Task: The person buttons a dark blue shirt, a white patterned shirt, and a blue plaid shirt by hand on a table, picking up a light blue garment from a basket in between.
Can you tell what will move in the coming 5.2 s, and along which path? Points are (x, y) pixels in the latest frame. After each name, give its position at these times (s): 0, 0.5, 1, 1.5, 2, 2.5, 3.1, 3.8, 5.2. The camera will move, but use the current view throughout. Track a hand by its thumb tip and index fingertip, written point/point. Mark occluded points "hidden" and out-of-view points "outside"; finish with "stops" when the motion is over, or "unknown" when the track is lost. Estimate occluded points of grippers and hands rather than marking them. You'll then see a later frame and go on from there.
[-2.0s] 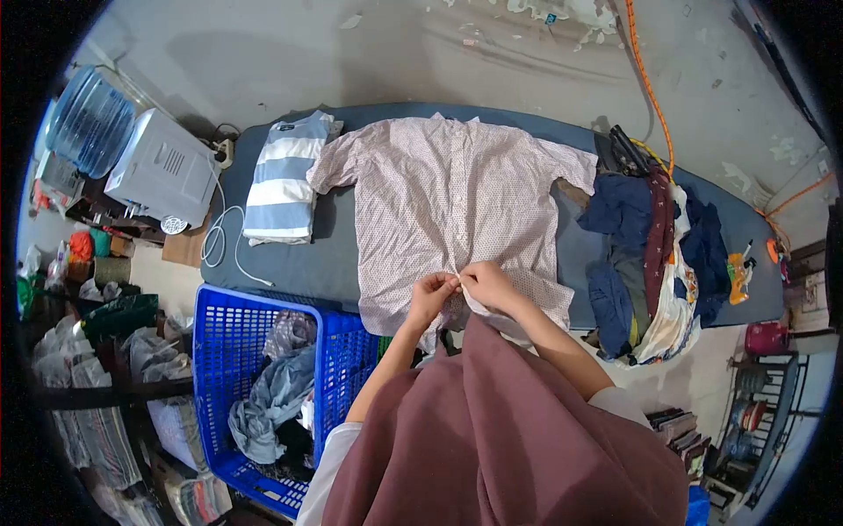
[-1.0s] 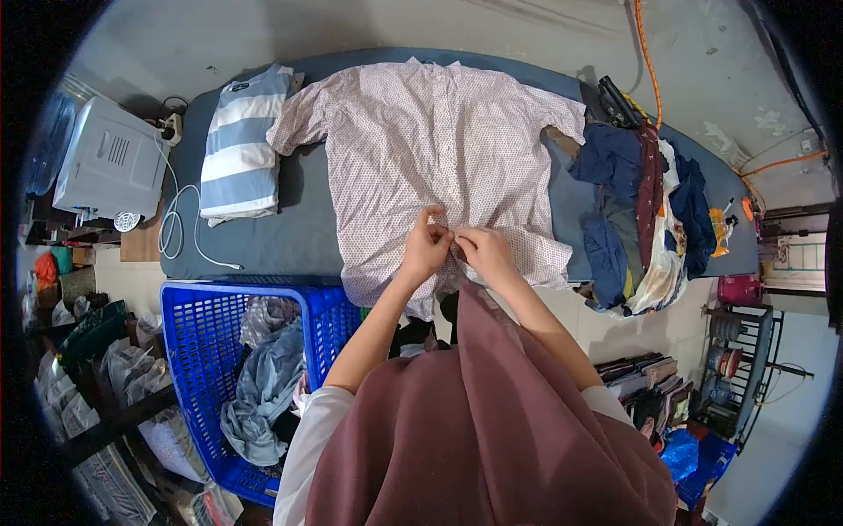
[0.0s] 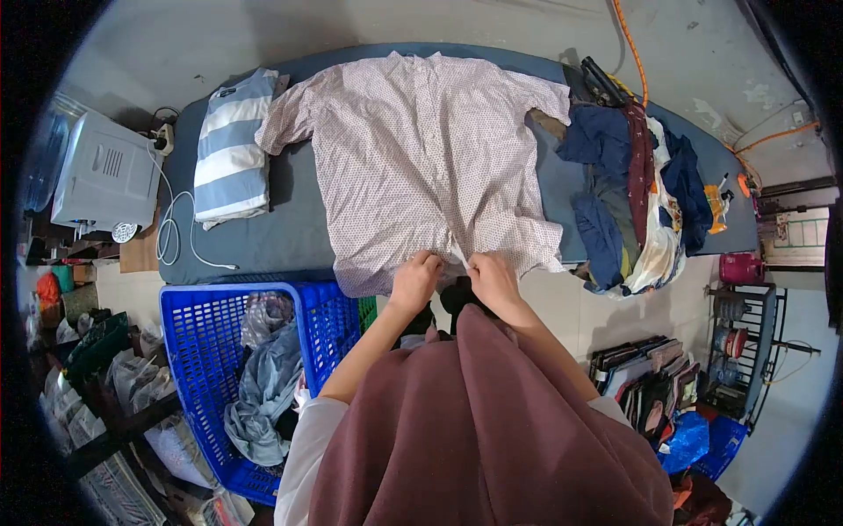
white patterned shirt: (429, 160) (426, 174) (441, 182) (441, 179) (436, 167) (435, 161) (440, 162) (446, 158) (701, 225)
left hand: (438, 269)/(437, 264) (449, 279)/(446, 272) (462, 274)/(459, 272) (448, 269)/(444, 268) (448, 266)/(440, 254) (451, 257)/(444, 249) (458, 259)/(451, 254) (456, 251)/(448, 242) (479, 319)/(469, 315)
right hand: (471, 268)/(474, 266) (462, 280)/(460, 278) (470, 272)/(468, 270) (461, 277)/(462, 272) (455, 269)/(456, 267) (462, 262)/(461, 257) (471, 260)/(468, 257) (477, 256)/(473, 242) (598, 143)/(608, 127)

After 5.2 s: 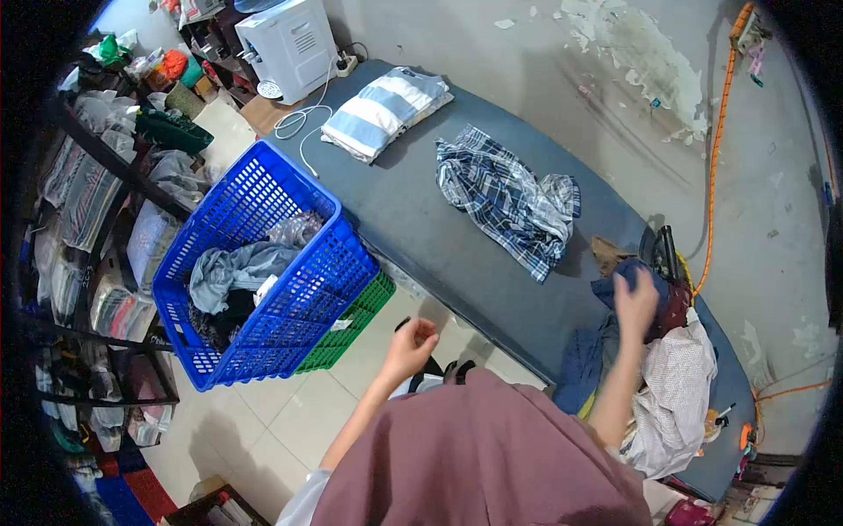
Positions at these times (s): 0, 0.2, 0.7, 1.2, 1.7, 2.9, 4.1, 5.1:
blue plaid shirt: (507, 200) (507, 199) (439, 229) (493, 230) (527, 232) (440, 199) (440, 199) (428, 175)
light blue garment: (237, 270) (237, 270) (237, 270) (237, 270) (257, 275) (180, 97) (584, 208) (625, 306)
left hand: (435, 337)/(431, 330) (437, 362)/(434, 354) (428, 235)/(424, 182) (391, 231)/(396, 211) (228, 294)/(211, 296) unknown
right hand: (623, 277)/(640, 271) (538, 241)/(558, 237) (557, 275)/(556, 242) (799, 237)/(809, 241) (522, 251)/(549, 242) (400, 149)/(401, 140) (662, 261)/(666, 260) (557, 368)/(550, 351)

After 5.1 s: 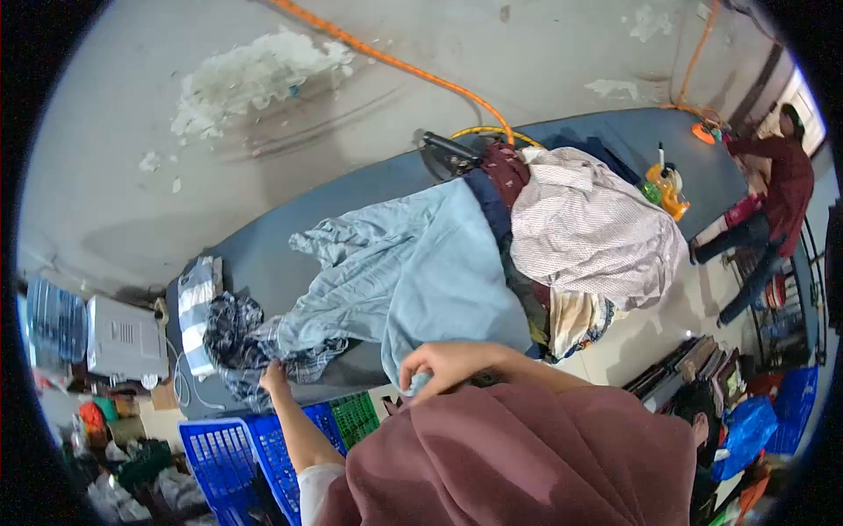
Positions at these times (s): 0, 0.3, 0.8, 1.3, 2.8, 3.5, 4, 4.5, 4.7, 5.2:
blue plaid shirt: (250, 345) (242, 352) (249, 373) (264, 410) (146, 376) (168, 405) (198, 431) (324, 401) (255, 403) (193, 369)
light blue garment: (421, 276) (449, 269) (586, 230) (533, 310) stops
left hand: (276, 358)/(275, 361) (264, 374)/(261, 373) (298, 367)/(281, 365) (363, 347)/(353, 336) (213, 302)/(183, 241) (243, 294)/(239, 267) (302, 302)/(273, 281) (348, 382)/(338, 362) (233, 345)/(221, 336) (182, 319)/(171, 303)
right hand: (419, 392)/(407, 382) (579, 195)/(577, 162) (733, 149)/(739, 144) (381, 280)/(387, 253) (240, 297)/(240, 282) (309, 307)/(313, 291) (330, 318)/(323, 311) (311, 246)/(331, 253) (376, 306)/(365, 296) outside

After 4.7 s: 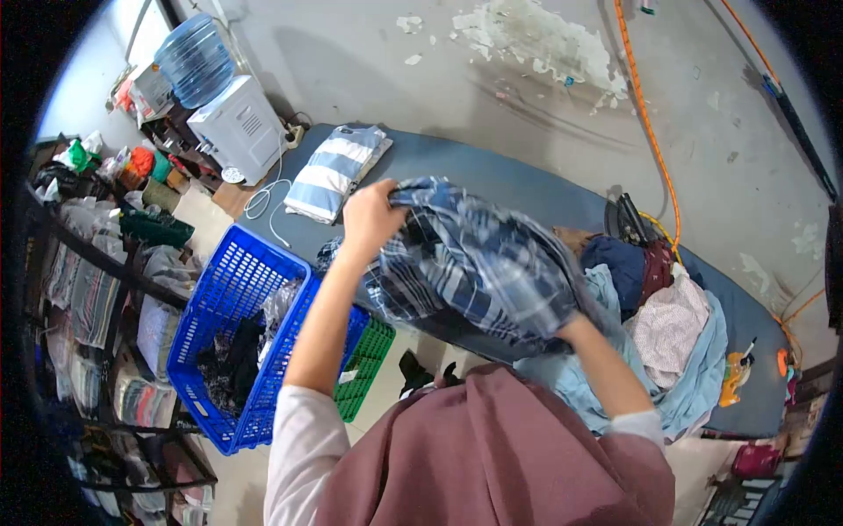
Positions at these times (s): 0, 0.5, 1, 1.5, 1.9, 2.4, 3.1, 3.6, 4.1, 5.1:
blue plaid shirt: (474, 260) (543, 190) (528, 194) (406, 301) (264, 446) (309, 471) (361, 486) (323, 503) (392, 294) (478, 247)
left hand: (402, 208)/(396, 192) (468, 148)/(453, 128) (450, 75)/(468, 81) (286, 232)/(298, 227) (196, 459)/(195, 428) (327, 496)/(327, 479) (333, 501)/(335, 495) outside/(288, 504) (366, 229)/(337, 175) (457, 209)/(453, 200)
right hand: (545, 278)/(538, 266) (784, 195)/(797, 178) (695, 112)/(705, 94) (473, 244)/(467, 249) (315, 404)/(317, 412) (348, 475)/(340, 466) (362, 476)/(364, 472) (347, 479)/(342, 466) (637, 210)/(639, 207) (526, 235)/(526, 214)

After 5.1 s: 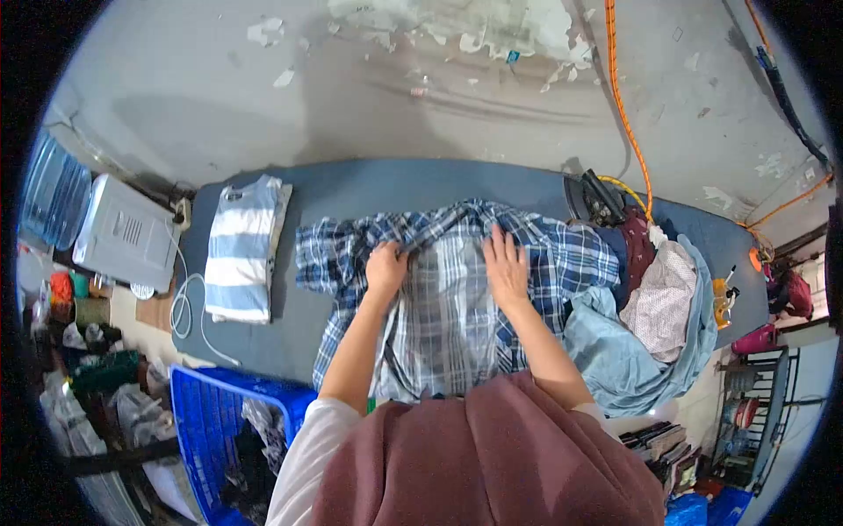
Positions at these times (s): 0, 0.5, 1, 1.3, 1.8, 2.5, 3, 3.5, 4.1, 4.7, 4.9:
blue plaid shirt: (448, 296) (435, 261) (437, 269) (431, 277) (435, 284) (431, 277) (433, 289) (431, 285) (433, 275) (427, 285) (426, 281)
left hand: (405, 255)/(396, 245) (358, 173)/(362, 180) (369, 221)/(365, 223) (425, 238)/(417, 225) (439, 243)/(438, 237) (432, 245)/(429, 248) (434, 257)/(431, 255) (432, 254)/(427, 255) (431, 249)/(429, 251) (426, 234)/(425, 248) (426, 234)/(423, 235)
right hand: (497, 262)/(492, 239) (530, 207)/(527, 216) (511, 214)/(511, 217) (470, 239)/(472, 234) (459, 247)/(465, 247) (444, 253)/(447, 255) (444, 262)/(442, 260) (442, 256)/(440, 258) (445, 264)/(444, 249) (437, 247)/(439, 242) (437, 231)/(445, 238)

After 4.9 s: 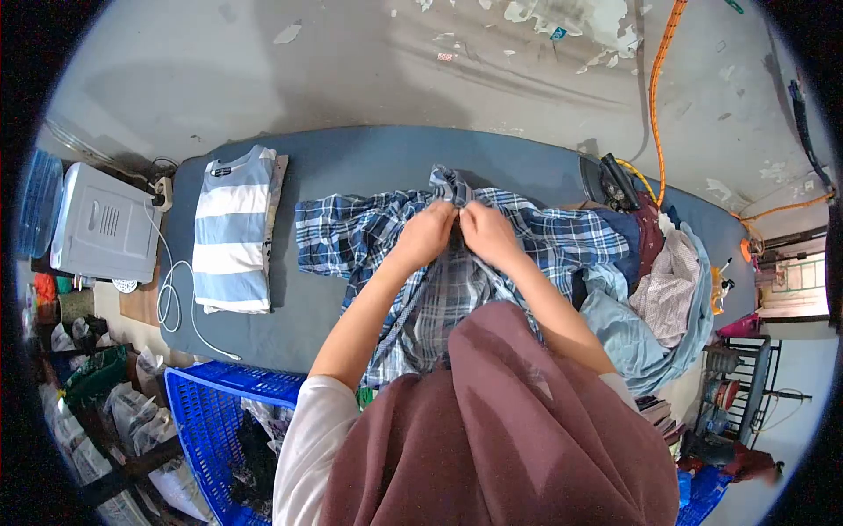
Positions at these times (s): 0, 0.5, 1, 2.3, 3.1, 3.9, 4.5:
blue plaid shirt: (450, 266) (455, 262) (454, 261) (455, 269) (458, 281) (476, 326) (469, 301)
left hand: (451, 215)/(447, 215) (448, 242)/(446, 234) (453, 245)/(449, 244) (449, 258)/(444, 257) (388, 358)/(369, 345) (460, 428)/(450, 421) (460, 331)/(456, 323)
right hand: (464, 212)/(471, 219) (465, 250)/(470, 243) (465, 241)/(469, 243) (458, 262)/(460, 260) (524, 317)/(527, 314) (512, 372)/(519, 366) (496, 316)/(497, 314)

